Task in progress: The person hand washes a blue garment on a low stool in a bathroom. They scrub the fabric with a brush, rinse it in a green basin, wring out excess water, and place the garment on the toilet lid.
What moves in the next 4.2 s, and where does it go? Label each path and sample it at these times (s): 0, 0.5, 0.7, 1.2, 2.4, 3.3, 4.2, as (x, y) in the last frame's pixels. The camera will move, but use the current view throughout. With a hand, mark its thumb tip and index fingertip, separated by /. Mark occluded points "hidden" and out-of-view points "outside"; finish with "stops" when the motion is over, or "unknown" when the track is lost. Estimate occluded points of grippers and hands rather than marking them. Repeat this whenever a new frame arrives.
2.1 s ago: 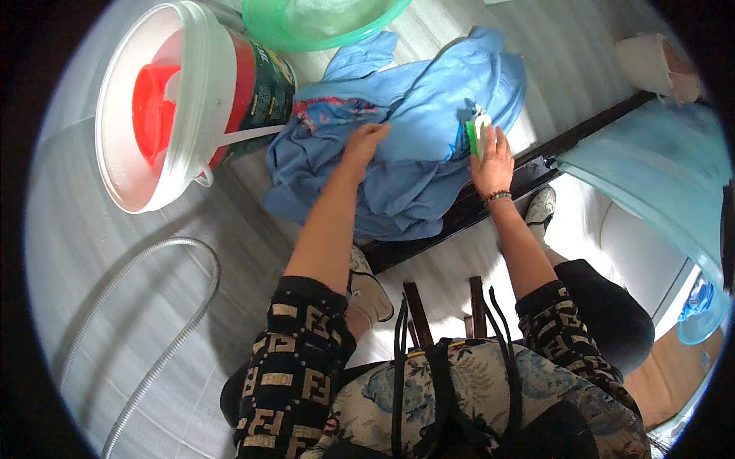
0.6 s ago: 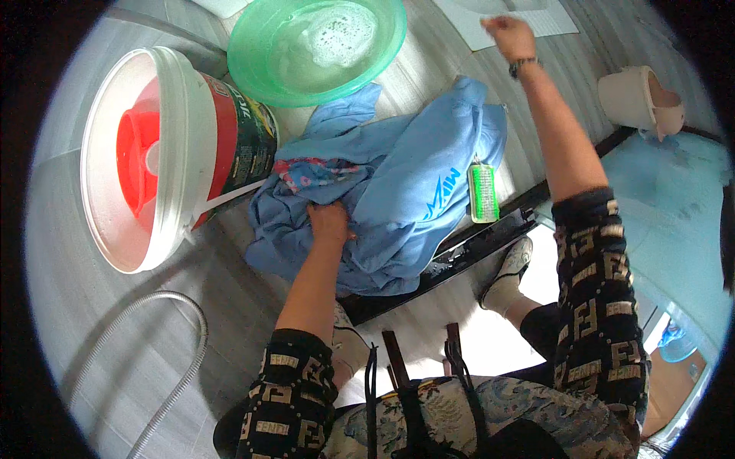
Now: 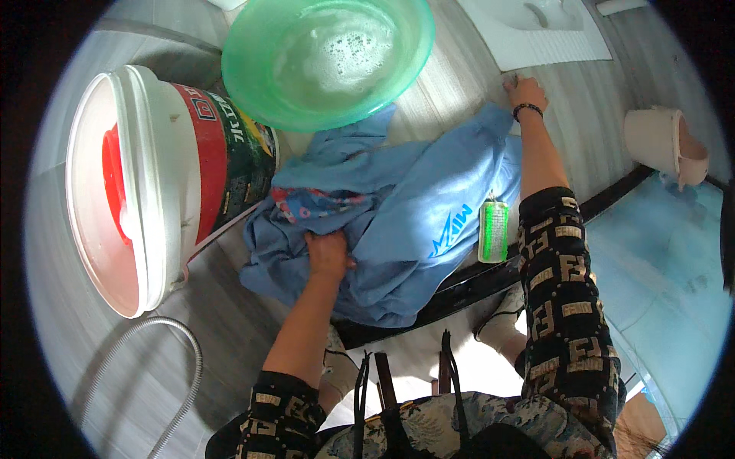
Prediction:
left hand: (349, 265)/(335, 225) (353, 261)/(335, 220) (351, 262)/(334, 225) (350, 260)/(340, 228) (356, 251)/(340, 216) (352, 247)/(339, 222) (347, 258)/(331, 221)
right hand: (505, 83)/(520, 81) (532, 104)/(550, 103) (542, 83)/(549, 88) (521, 9)/(518, 10) (505, 86)/(504, 91) (416, 7)/(424, 20) (341, 68)/(342, 74)

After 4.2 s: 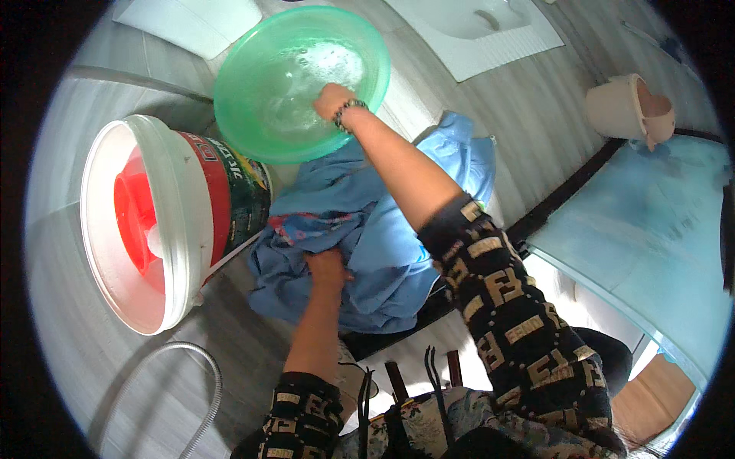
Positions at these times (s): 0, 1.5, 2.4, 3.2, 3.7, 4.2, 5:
scrub brush with green bristles: hidden (477, 212) (469, 122) (405, 234) (428, 197) (398, 181) (493, 189)
left hand: (347, 275)/(329, 242) (361, 261)/(339, 261) (364, 258)/(344, 253) (361, 261)/(343, 257) (361, 262)/(343, 258) (360, 265)/(341, 261) (369, 262)/(376, 253)
right hand: (322, 102)/(324, 107) (469, 215)/(483, 210) (463, 129)/(469, 107) (430, 214)/(433, 197) (443, 206)/(447, 195) (410, 192)/(416, 177) (489, 182)/(499, 172)

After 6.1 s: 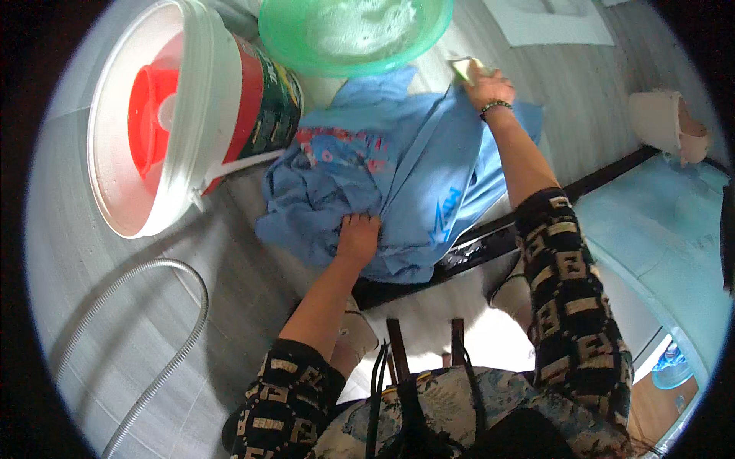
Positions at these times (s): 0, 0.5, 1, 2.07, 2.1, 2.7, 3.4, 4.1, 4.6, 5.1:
scrub brush with green bristles: (472, 76) (423, 132) (496, 92) (396, 177) (391, 194) (477, 76) (341, 27) (440, 113) (472, 91) (487, 91)
left hand: (371, 228)/(371, 225) (388, 245)/(391, 234) (365, 228)/(357, 208) (397, 249)/(408, 223) (398, 250)/(409, 224) (397, 186)/(391, 177) (389, 214)/(372, 213) (383, 209)/(367, 207) stops
right hand: (464, 82)/(478, 63) (411, 127)/(424, 123) (507, 74)/(474, 80) (437, 148)/(442, 125) (433, 154)/(436, 132) (477, 64)/(479, 50) (344, 36)/(343, 20) (434, 136)/(430, 109) (462, 109)/(469, 87) (475, 110)/(483, 87)

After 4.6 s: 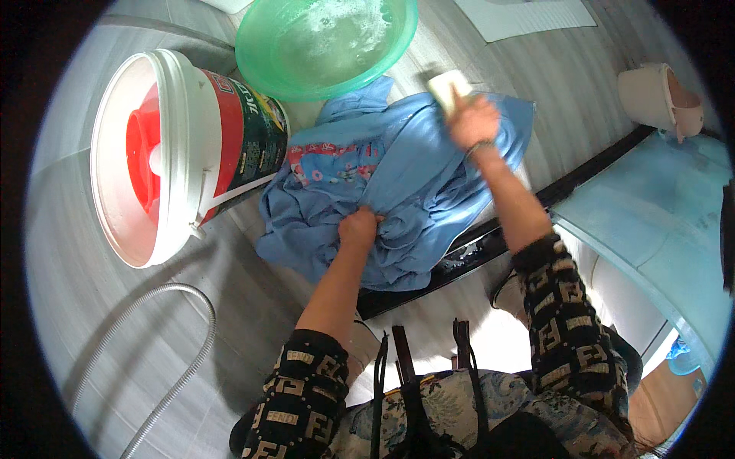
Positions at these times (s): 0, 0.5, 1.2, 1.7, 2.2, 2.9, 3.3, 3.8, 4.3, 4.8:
blue garment: (385, 186) (385, 187) (388, 184) (387, 185) (386, 185) (382, 183) (383, 264) (397, 367) (420, 313) (374, 333)
scrub brush with green bristles: (452, 94) (468, 92) (507, 73) (466, 83) (493, 104) (524, 147) stops
left hand: (380, 218)/(364, 216) (382, 219)/(363, 218) (383, 219)/(363, 216) (382, 217)/(362, 217) (380, 217)/(361, 219) (378, 216)/(364, 214) (323, 140)/(323, 116) (375, 355)/(407, 336) (447, 152)/(490, 147) (372, 133)/(408, 173)
right hand: (448, 113)/(453, 89) (462, 112)/(467, 88) (498, 77)/(510, 61) (469, 97)/(469, 78) (489, 120)/(494, 96) (447, 138)/(461, 134) (466, 208)/(451, 171) (631, 249)/(608, 240) (618, 147)/(595, 189) (385, 261)/(426, 261)

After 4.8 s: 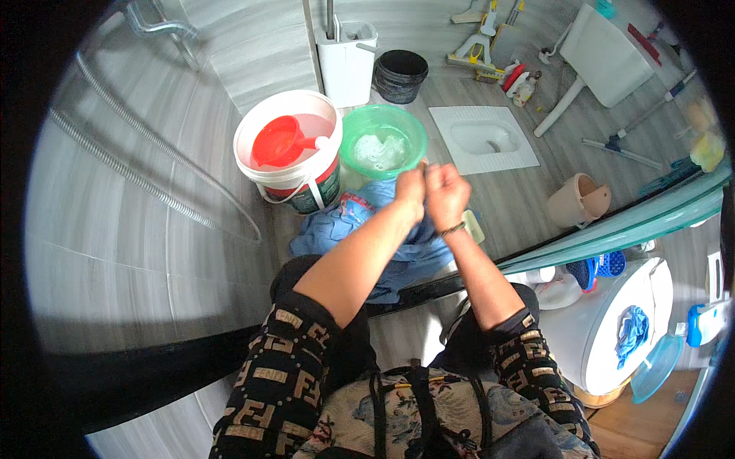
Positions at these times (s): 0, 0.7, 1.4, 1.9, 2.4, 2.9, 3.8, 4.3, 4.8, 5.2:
blue garment: (396, 250) (418, 249) (423, 249) (422, 236) (418, 238) (418, 235) (403, 255) (420, 255) (395, 257) (417, 237)
left hand: (427, 163)/(432, 176) (463, 172)/(467, 189) (468, 162)/(467, 179) (440, 136)/(447, 160) (455, 170)/(452, 179) (438, 159)/(446, 167) (435, 159)/(443, 181) (460, 169)/(462, 190) (434, 161)/(432, 184) (435, 140)/(441, 167)
right hand: (432, 167)/(436, 184) (470, 166)/(469, 182) (489, 155)/(484, 174) (468, 166)/(460, 174) (469, 170)/(466, 175) (462, 167)/(458, 178) (434, 183)/(442, 192) (474, 164)/(477, 183) (420, 193)/(426, 206) (489, 150)/(468, 154)

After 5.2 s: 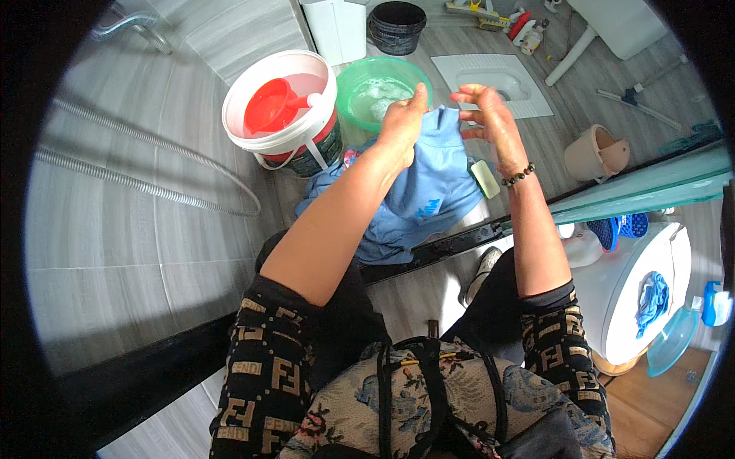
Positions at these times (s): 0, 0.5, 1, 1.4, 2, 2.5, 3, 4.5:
blue garment: (413, 193) (427, 190) (391, 217) (390, 220) (422, 215) (418, 196) (430, 184) (413, 198)
left hand: (422, 84)/(433, 112) (451, 174)/(443, 167) (411, 114)/(429, 126) (407, 101)/(428, 123) (462, 122)/(473, 141) (435, 109)/(451, 128) (437, 106)/(451, 113) (451, 97)/(458, 110)
right hand: (486, 89)/(463, 96) (514, 97)/(502, 106) (406, 145)/(415, 142) (398, 141)/(412, 146) (484, 98)/(483, 115) (478, 94)/(468, 112) (519, 90)/(517, 98) (427, 144)/(441, 117)

